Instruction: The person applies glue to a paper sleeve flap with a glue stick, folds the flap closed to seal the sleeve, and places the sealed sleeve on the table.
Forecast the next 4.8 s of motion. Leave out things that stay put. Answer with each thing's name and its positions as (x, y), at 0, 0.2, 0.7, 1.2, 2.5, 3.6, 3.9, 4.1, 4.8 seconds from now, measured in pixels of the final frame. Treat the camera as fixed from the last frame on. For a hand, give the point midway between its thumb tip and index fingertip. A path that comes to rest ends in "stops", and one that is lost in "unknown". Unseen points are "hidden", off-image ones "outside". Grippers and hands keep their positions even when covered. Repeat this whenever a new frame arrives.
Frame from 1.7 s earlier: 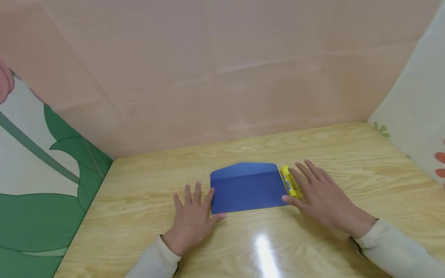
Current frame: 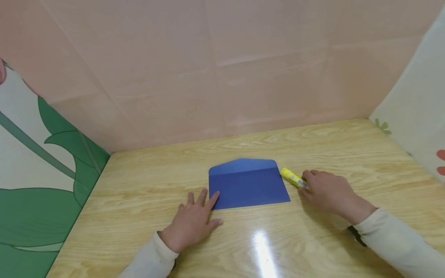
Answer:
yellow glue stick: (297, 181) (296, 178) (278, 185) (260, 201) (257, 206) (259, 209) stops
yellow glue stick cap: (285, 173) (283, 172) (261, 184) (242, 201) (238, 206) (238, 211) (239, 212) stops
left hand: (229, 206) (228, 205) (231, 197) (246, 202) (246, 204) (252, 213) stops
right hand: (311, 188) (311, 183) (291, 187) (272, 202) (262, 210) (263, 215) (267, 217) (268, 218) (270, 221)

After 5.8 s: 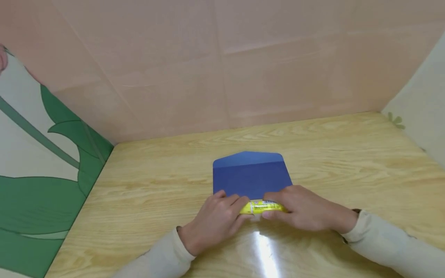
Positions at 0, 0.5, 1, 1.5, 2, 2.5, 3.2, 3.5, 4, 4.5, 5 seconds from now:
yellow glue stick: (266, 206) (266, 207) (267, 207) (267, 206) (267, 206) (268, 205) (268, 204) (269, 204) (270, 198) stops
yellow glue stick cap: (245, 208) (246, 209) (246, 210) (245, 208) (244, 207) (244, 206) (243, 205) (243, 205) (243, 207) (243, 206) (239, 201)
left hand: (258, 211) (258, 211) (259, 212) (258, 209) (258, 209) (258, 209) (257, 208) (257, 207) (257, 210) (255, 208) (252, 203)
right hand: (274, 215) (275, 217) (276, 217) (275, 216) (276, 215) (277, 214) (277, 213) (277, 213) (279, 207) stops

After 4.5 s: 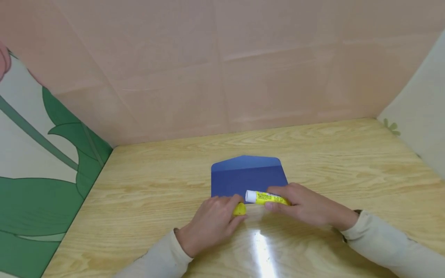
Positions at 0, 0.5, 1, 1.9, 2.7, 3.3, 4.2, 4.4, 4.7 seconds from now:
yellow glue stick cap: (240, 209) (237, 204) (237, 203) (205, 184) (197, 188) stops
left hand: (253, 212) (249, 206) (249, 205) (217, 185) (207, 191) (208, 190) (233, 189) (247, 197) (258, 207)
right hand: (278, 208) (277, 208) (277, 209) (277, 210) (276, 211) (276, 211) (276, 211) (275, 212) (272, 215)

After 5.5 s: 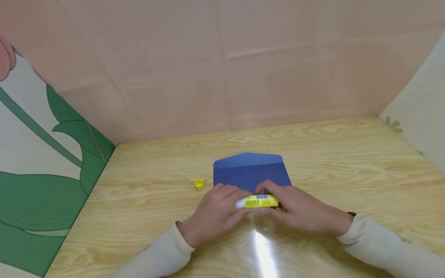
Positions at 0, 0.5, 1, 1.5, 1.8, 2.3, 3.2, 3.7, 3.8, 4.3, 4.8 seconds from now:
yellow glue stick: (257, 202) (251, 193) (252, 193) (252, 194) (252, 195) (252, 194) (253, 195) (254, 196) (254, 196) (255, 199) (256, 200)
left hand: (260, 204) (255, 196) (255, 197) (255, 198) (255, 198) (255, 198) (255, 199) (256, 200) (257, 200) stops
right hand: (266, 205) (273, 193) (274, 195) (274, 195) (274, 196) (275, 197) (275, 196) (279, 197) (281, 198) (285, 199) (286, 199)

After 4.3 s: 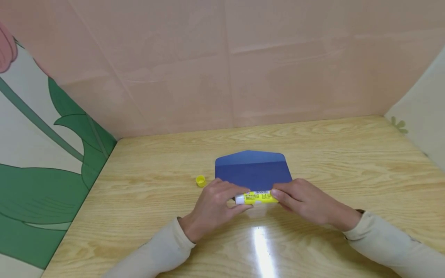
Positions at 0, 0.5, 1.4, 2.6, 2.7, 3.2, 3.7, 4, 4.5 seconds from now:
right hand: (287, 198) (288, 199) (278, 197) stops

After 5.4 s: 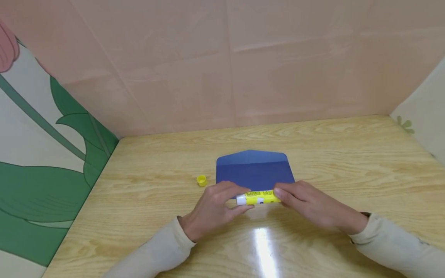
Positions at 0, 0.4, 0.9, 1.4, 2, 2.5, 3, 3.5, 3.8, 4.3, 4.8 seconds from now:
right hand: (289, 198) (290, 200) (287, 199) (280, 189) (278, 197) (279, 199) (280, 200) (280, 200) (281, 200) (285, 201) (286, 201)

